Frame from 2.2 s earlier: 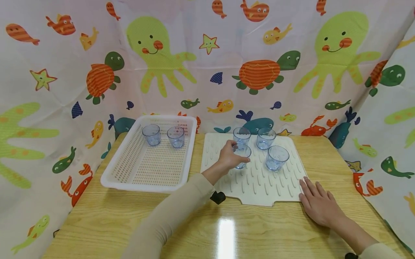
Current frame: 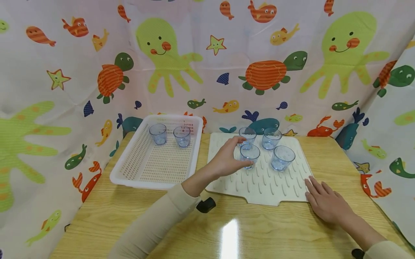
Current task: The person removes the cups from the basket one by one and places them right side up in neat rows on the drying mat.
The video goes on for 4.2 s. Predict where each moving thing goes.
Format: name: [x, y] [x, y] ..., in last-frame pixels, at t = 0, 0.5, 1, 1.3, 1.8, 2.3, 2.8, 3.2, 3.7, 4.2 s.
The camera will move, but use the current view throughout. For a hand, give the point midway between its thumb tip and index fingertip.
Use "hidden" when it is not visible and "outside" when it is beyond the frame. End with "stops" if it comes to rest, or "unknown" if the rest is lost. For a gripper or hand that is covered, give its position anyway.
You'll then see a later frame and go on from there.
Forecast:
left hand: [251, 149] [227, 143] [207, 141] [197, 137] [176, 130] [164, 125] [159, 127] [159, 128] [159, 130] [161, 131]

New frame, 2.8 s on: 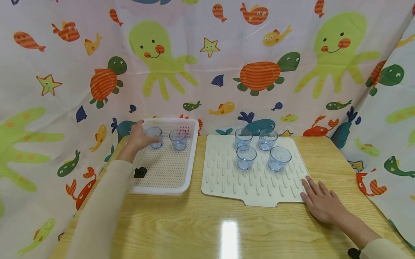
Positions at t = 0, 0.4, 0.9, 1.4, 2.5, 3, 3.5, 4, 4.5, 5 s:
clear blue cup: [154, 137] [154, 137] [154, 137] [155, 137] [156, 137] [153, 133] [154, 129] [156, 129] [160, 132] [162, 136]
left hand: [155, 130] [154, 132] [154, 133] [156, 135] [157, 134] [155, 129] [154, 126] [156, 126] [161, 129] [165, 134]

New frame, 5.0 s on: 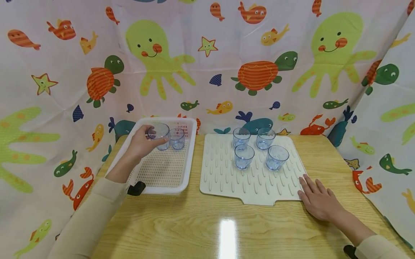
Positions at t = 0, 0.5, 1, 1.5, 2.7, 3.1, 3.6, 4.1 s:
clear blue cup: [160, 136] [168, 139] [178, 139] [185, 139] [208, 135] [214, 135] [217, 133] [218, 131]
left hand: [163, 133] [170, 136] [181, 137] [187, 135] [211, 132] [216, 130] [219, 129] [220, 127]

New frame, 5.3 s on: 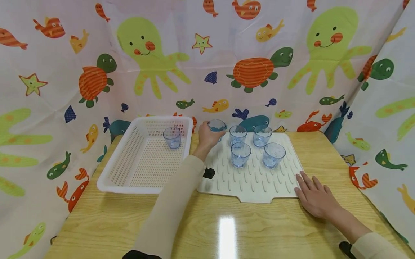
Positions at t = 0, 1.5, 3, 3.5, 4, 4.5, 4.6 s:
left hand: [218, 127] [215, 128] [204, 133] [185, 132] [173, 130] [170, 133] [170, 133]

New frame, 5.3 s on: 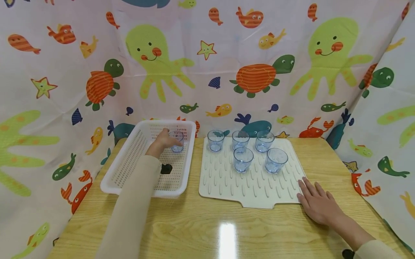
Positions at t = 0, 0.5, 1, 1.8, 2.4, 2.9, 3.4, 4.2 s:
clear blue cup: [176, 141] [176, 141] [176, 141] [176, 133] [182, 129] [188, 130] [203, 134] [218, 151]
left hand: [178, 136] [179, 138] [178, 137] [179, 129] [185, 124] [191, 125] [205, 130] [219, 147]

